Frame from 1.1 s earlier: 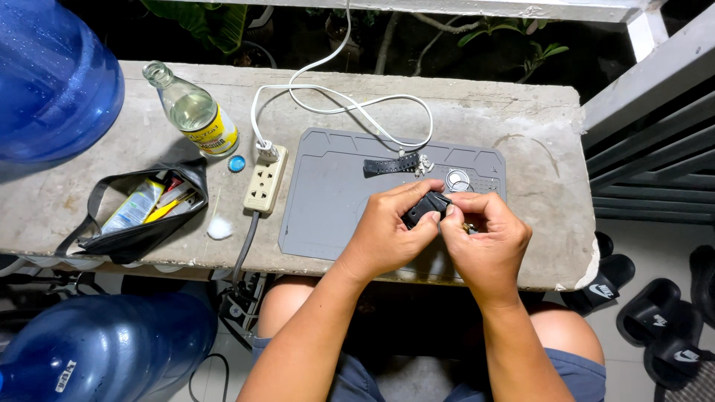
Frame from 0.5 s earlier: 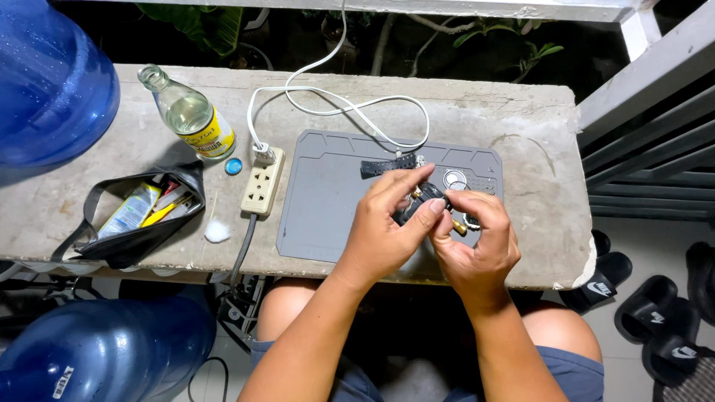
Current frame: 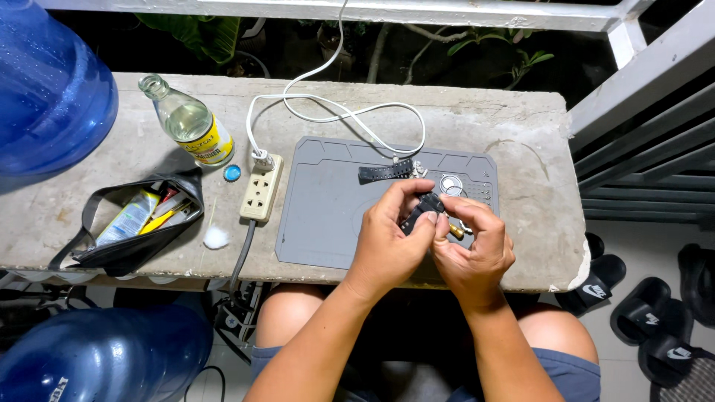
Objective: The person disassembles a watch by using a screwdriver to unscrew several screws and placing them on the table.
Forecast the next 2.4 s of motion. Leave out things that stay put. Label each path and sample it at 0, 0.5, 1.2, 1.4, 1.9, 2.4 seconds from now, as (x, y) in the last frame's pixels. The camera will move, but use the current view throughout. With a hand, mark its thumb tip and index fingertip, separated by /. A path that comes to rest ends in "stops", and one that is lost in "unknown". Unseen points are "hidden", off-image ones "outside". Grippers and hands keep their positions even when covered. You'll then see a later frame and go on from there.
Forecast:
black wristwatch: (425, 210) (425, 209) (416, 205) (416, 203) (425, 188) (432, 186)
left hand: (428, 215)/(432, 183) (427, 216)/(427, 187) (419, 219)/(412, 185) (416, 218)/(413, 186) (421, 215)/(418, 176) (428, 209)/(426, 201)
right hand: (440, 206)/(453, 208) (442, 211)/(457, 209) (426, 213)/(457, 205) (427, 214)/(460, 206) (438, 209)/(462, 184) (443, 206)/(464, 184)

